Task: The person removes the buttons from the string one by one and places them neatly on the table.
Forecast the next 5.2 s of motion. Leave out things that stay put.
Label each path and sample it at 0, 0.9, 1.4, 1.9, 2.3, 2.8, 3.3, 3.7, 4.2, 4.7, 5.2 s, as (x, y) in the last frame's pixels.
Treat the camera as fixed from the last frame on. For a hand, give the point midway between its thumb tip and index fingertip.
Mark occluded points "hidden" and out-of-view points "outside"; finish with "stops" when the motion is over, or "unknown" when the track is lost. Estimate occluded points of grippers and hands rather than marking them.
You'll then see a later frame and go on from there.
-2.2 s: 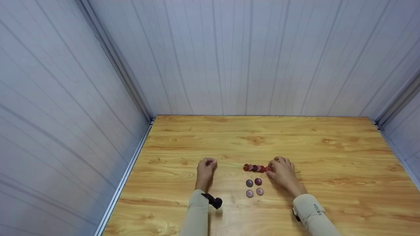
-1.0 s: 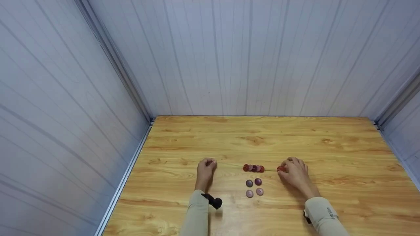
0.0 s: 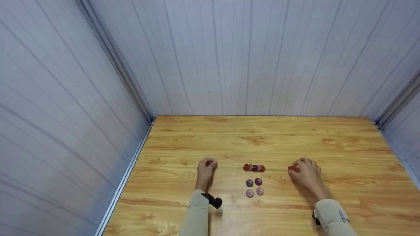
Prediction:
red button: (292, 168) (301, 169) (304, 169) (306, 170) (306, 171) (294, 172) (278, 176) (269, 182) stops
right hand: (289, 167) (298, 168) (301, 168) (304, 169) (303, 170) (291, 171) (275, 176) (266, 181) (265, 179) (265, 179) (264, 173)

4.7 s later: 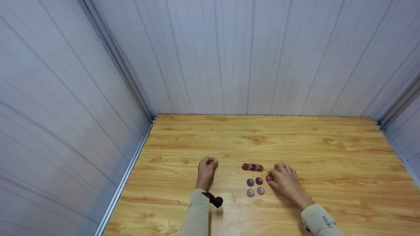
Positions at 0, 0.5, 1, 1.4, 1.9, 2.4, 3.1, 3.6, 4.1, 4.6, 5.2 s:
red button: (261, 168) (261, 168) (261, 168) (260, 168) (261, 167) (263, 167) (268, 166) (273, 166) (278, 166) (282, 165) (288, 166)
right hand: (266, 178) (265, 172) (260, 166) (258, 167) (257, 166) (259, 167) (266, 165) (271, 165) (275, 164) (280, 164) (286, 165)

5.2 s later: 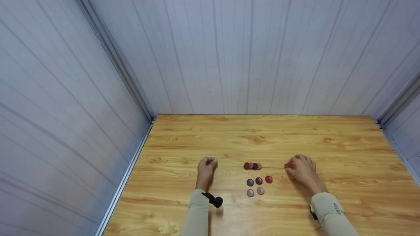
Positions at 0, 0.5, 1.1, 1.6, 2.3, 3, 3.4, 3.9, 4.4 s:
red button: (288, 166) (293, 166) (299, 167) (302, 168) (304, 168) (306, 169) (307, 169) (297, 171) (282, 177)
right hand: (285, 164) (290, 165) (297, 165) (299, 166) (301, 167) (303, 168) (304, 168) (294, 169) (280, 177)

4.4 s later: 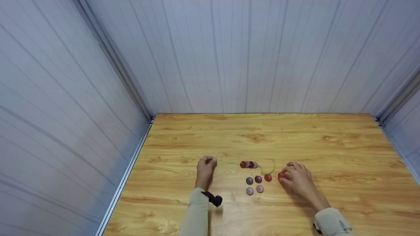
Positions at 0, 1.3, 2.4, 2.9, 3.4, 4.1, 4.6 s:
red button: (282, 176) (269, 187) stops
right hand: (279, 175) (266, 186) (260, 168) (255, 164) (253, 165) (252, 164) (258, 164)

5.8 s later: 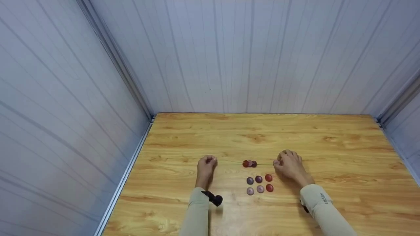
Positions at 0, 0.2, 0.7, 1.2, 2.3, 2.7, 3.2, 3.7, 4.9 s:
pale pink button: (276, 163) (279, 163) (284, 164) (288, 165) (296, 165) (299, 166) (301, 165) (302, 165) (306, 164)
right hand: (274, 161) (278, 161) (282, 162) (286, 163) (294, 163) (297, 164) (300, 163) (301, 163) (304, 162)

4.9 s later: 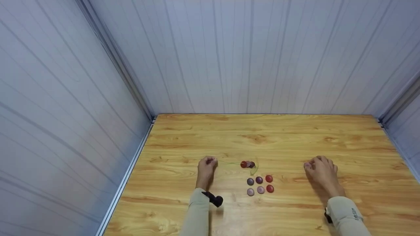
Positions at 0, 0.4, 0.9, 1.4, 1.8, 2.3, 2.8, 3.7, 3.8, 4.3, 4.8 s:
pale pink button: (307, 165) (300, 167) (286, 171) (278, 178) stops
dark purple button: (252, 165) (252, 165) (252, 165) (252, 165) (252, 165) (252, 165) (252, 165) (252, 164) (252, 164) (255, 162) (265, 159)
right hand: (305, 163) (298, 164) (285, 169) (276, 176) (276, 177) (271, 168) (256, 162) (249, 163) (248, 163) (253, 162) (263, 158)

